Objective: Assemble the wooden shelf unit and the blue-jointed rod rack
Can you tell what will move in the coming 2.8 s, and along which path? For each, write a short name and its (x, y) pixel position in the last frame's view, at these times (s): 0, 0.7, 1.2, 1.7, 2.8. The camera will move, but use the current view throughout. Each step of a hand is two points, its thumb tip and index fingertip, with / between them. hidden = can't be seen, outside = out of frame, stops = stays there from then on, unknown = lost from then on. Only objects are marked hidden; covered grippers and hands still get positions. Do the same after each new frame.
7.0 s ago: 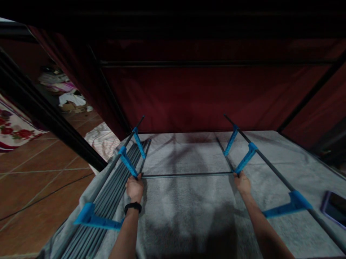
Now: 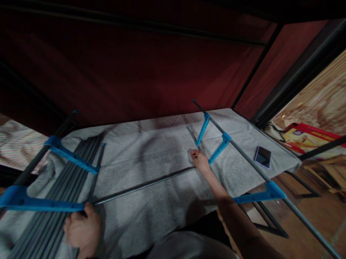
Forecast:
metal rod rack with blue joints: (149, 184) (150, 184) (151, 183) (151, 182) (157, 182)
right hand: (193, 156)/(190, 156) (185, 151)/(184, 152) (191, 173)/(191, 179) (210, 164)/(210, 160) (210, 170)/(215, 162)

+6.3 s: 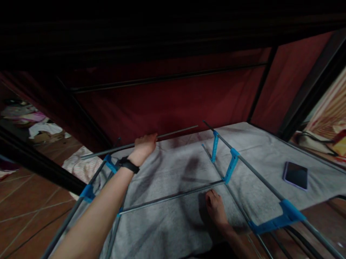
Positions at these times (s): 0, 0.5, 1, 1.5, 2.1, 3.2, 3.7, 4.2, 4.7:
metal rod rack with blue joints: (173, 196) (173, 196) (173, 196) (173, 196) (173, 196) (178, 194) (173, 196) (175, 207) (177, 209)
gray metal rod: (144, 142) (155, 184) (163, 202) (176, 199) (180, 196) (159, 203) (148, 209) (148, 220) (155, 208)
left hand: (154, 139)/(154, 137) (159, 182)/(160, 180) (170, 199)/(175, 197) (169, 205)/(177, 198) (177, 200)/(182, 194) (173, 193)/(174, 191) (156, 205)/(157, 202) (155, 215)/(158, 213) (163, 202)/(164, 199)
right hand: (209, 197)/(206, 200) (207, 196)/(204, 198) (208, 189)/(208, 189) (214, 180)/(214, 181) (216, 180)/(216, 180) (210, 190)/(205, 185) (225, 184)/(230, 180) (229, 188)/(231, 187) (233, 196)/(237, 196)

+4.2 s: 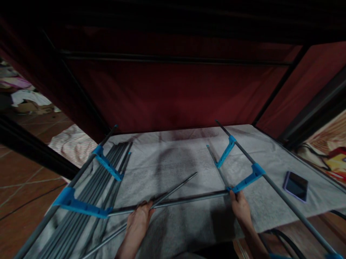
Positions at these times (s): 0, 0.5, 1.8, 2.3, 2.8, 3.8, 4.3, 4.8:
gray metal rod: (143, 212) (153, 202) (157, 187) (163, 182) (164, 179) (167, 176) (174, 177) (174, 177)
left hand: (151, 208)/(153, 206) (162, 198)/(163, 193) (179, 181)/(179, 178) (178, 179)/(178, 177) (178, 176)/(179, 175) (178, 176)/(180, 174) (179, 178)/(181, 175) (176, 179)/(181, 176)
right hand: (231, 191)/(232, 189) (235, 200)/(238, 200) (205, 168)/(206, 168) (205, 169)/(206, 169) (206, 170)/(206, 171) (217, 174)/(219, 168) unknown

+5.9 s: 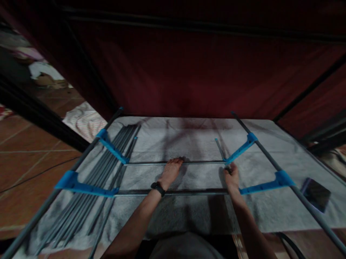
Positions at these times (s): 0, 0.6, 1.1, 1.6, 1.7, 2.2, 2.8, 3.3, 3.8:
left hand: (177, 166)/(184, 162) (174, 167)/(178, 164) (126, 172)/(123, 164) unknown
right hand: (225, 170)/(229, 163) (207, 167)/(203, 163) (207, 167)/(204, 163) (208, 167)/(204, 163) (208, 167)/(205, 163) (205, 168)/(201, 162) (175, 165)/(165, 162) stops

